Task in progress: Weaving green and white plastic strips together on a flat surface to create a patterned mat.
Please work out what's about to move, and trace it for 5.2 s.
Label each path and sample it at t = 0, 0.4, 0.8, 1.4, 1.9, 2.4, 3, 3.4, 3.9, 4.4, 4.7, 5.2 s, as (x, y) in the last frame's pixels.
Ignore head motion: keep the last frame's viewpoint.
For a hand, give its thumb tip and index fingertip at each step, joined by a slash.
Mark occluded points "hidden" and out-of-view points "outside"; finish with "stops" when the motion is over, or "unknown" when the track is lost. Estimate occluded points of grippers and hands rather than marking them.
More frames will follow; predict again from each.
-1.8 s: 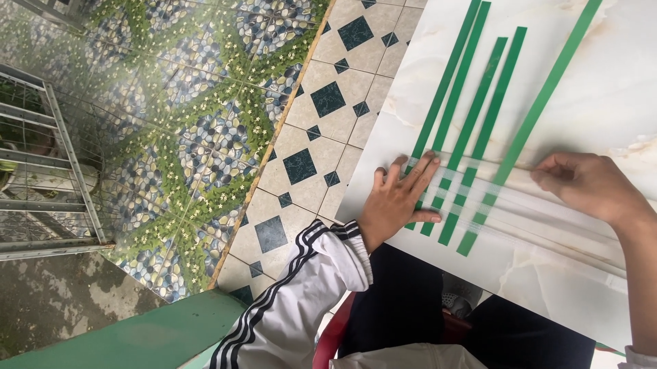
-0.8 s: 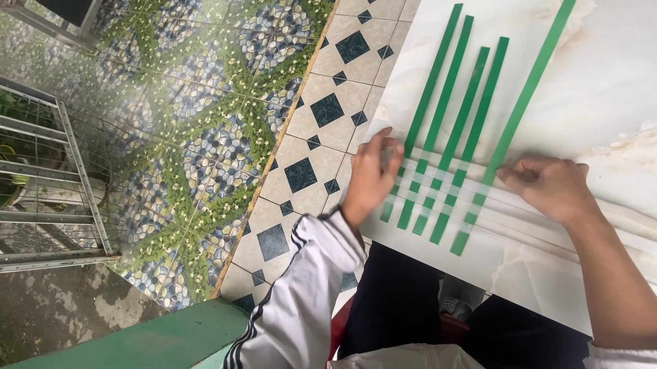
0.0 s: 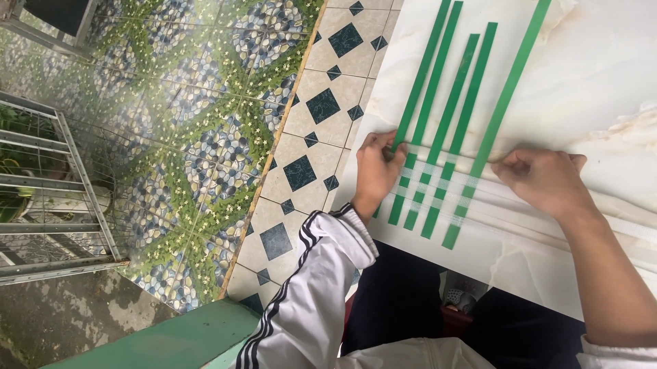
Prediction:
light green plastic strip: (497, 119) (490, 118) (463, 117) (470, 125) stops
dark green plastic strip: (409, 109) (411, 110) (410, 111) (410, 111) (410, 111) (410, 110) (426, 109) (425, 111) (418, 108) (420, 110) stops
left hand: (403, 145)/(398, 131) (403, 151)/(400, 129) (390, 157)/(398, 130) (379, 166)/(365, 128) (428, 212)/(409, 174) (385, 178)/(370, 144) (388, 171)/(387, 151) (381, 209)/(403, 161) (386, 212)/(400, 165) (388, 211)/(404, 167) (385, 209)/(407, 170) (386, 212)/(408, 174)
right hand: (495, 165)/(500, 179) (487, 165)/(490, 175) (478, 167)/(475, 177) (442, 247)/(474, 173) (424, 228)/(454, 174) (408, 228)/(433, 172) (412, 228)/(438, 171) (423, 237)/(450, 163) (428, 240)/(447, 165) (426, 231)/(450, 162) stops

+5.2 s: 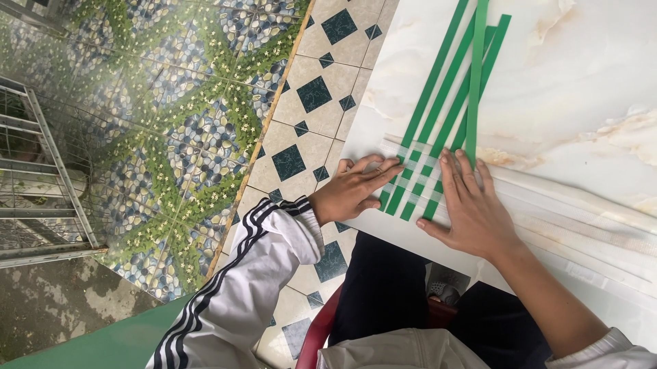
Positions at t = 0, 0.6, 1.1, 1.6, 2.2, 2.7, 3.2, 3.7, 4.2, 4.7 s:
dark green plastic strip: (422, 103) (402, 91) (409, 92) (419, 100) (419, 98) (413, 100) stops
left hand: (378, 204)/(402, 168) (384, 205)/(407, 162) (376, 211)/(401, 132) (378, 204)/(409, 143) (379, 211)/(401, 136) (381, 208)/(399, 130) (386, 207)/(399, 129) (392, 205)/(404, 132) (392, 204)/(406, 136) (391, 208)/(406, 138)
right hand: (417, 223)/(441, 157) (417, 225)/(442, 156) (418, 228)/(442, 157) (417, 227)/(442, 154) (389, 217)/(419, 143) (388, 217)/(420, 135) (388, 211)/(417, 136) stops

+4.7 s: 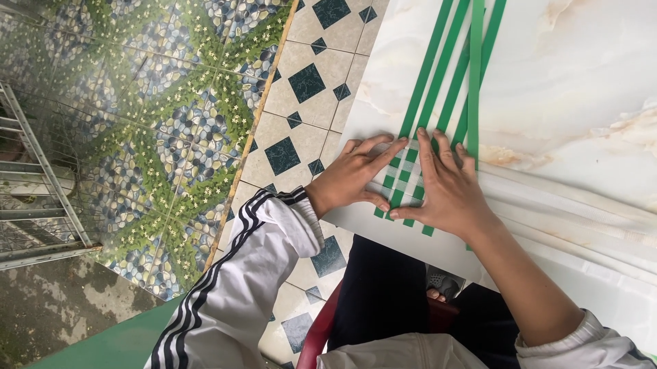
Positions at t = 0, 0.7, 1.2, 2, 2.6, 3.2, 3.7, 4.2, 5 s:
left hand: (391, 214)/(406, 138) (393, 211)/(406, 137) (392, 212)/(408, 138) (392, 213)/(415, 158) (397, 210)/(415, 156) (398, 209)/(414, 158) (400, 210)/(416, 159) (399, 210)/(416, 159) (399, 213)/(429, 168)
right hand: (387, 216)/(421, 132) (387, 220)/(418, 136) (388, 219)/(417, 137) (388, 221)/(422, 132) (390, 222)/(422, 131) (418, 224)/(449, 127) (409, 221)/(444, 125) stops

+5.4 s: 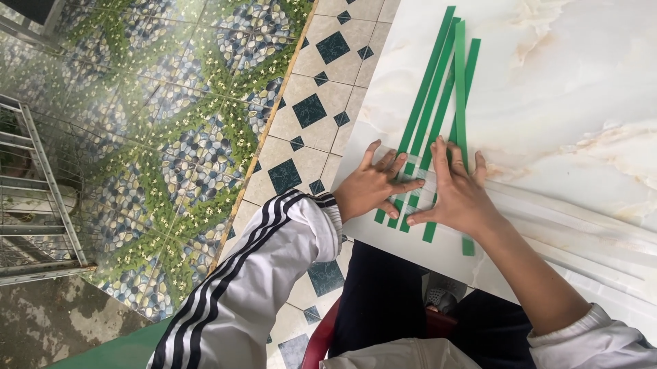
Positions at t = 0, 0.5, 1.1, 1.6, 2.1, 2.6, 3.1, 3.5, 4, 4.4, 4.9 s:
right hand: (406, 226)/(439, 140) (423, 233)/(456, 141) (415, 230)/(449, 145) (418, 233)/(452, 146) (461, 248)/(470, 152) (464, 226)/(480, 146) (447, 220)/(467, 150) (443, 220)/(468, 147) (448, 222)/(469, 146) (450, 248)/(469, 165) (450, 250)/(471, 163)

